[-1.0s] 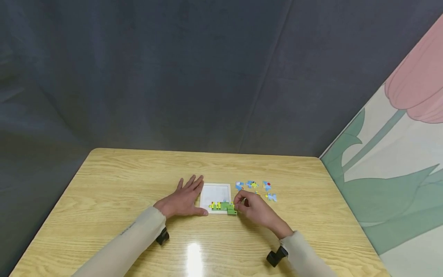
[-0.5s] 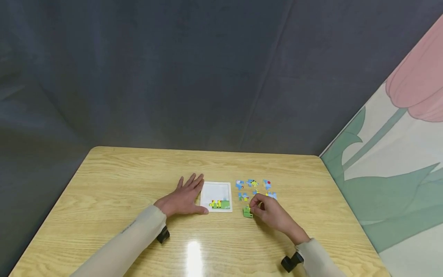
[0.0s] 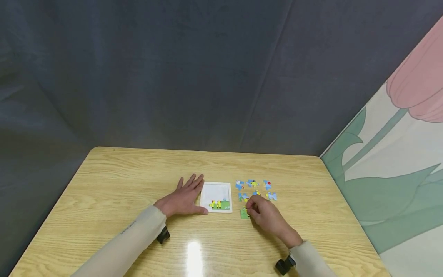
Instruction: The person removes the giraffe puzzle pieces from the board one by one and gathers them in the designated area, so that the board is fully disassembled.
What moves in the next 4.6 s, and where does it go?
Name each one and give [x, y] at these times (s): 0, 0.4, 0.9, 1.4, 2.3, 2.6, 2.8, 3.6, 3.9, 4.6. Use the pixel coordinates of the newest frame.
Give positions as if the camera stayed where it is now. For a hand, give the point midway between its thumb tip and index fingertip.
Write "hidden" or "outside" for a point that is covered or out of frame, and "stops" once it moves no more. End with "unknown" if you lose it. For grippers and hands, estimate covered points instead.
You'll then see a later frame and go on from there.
puzzle piece with yellow giraffe legs: [216, 205] [216, 205] [216, 205] [216, 205] [216, 205] [216, 204] [216, 205] [236, 205] [248, 206] [261, 208]
right hand: [253, 211] [253, 210] [248, 204] [227, 204] [221, 206] [222, 205] [223, 203] [244, 203] [256, 205] [269, 207]

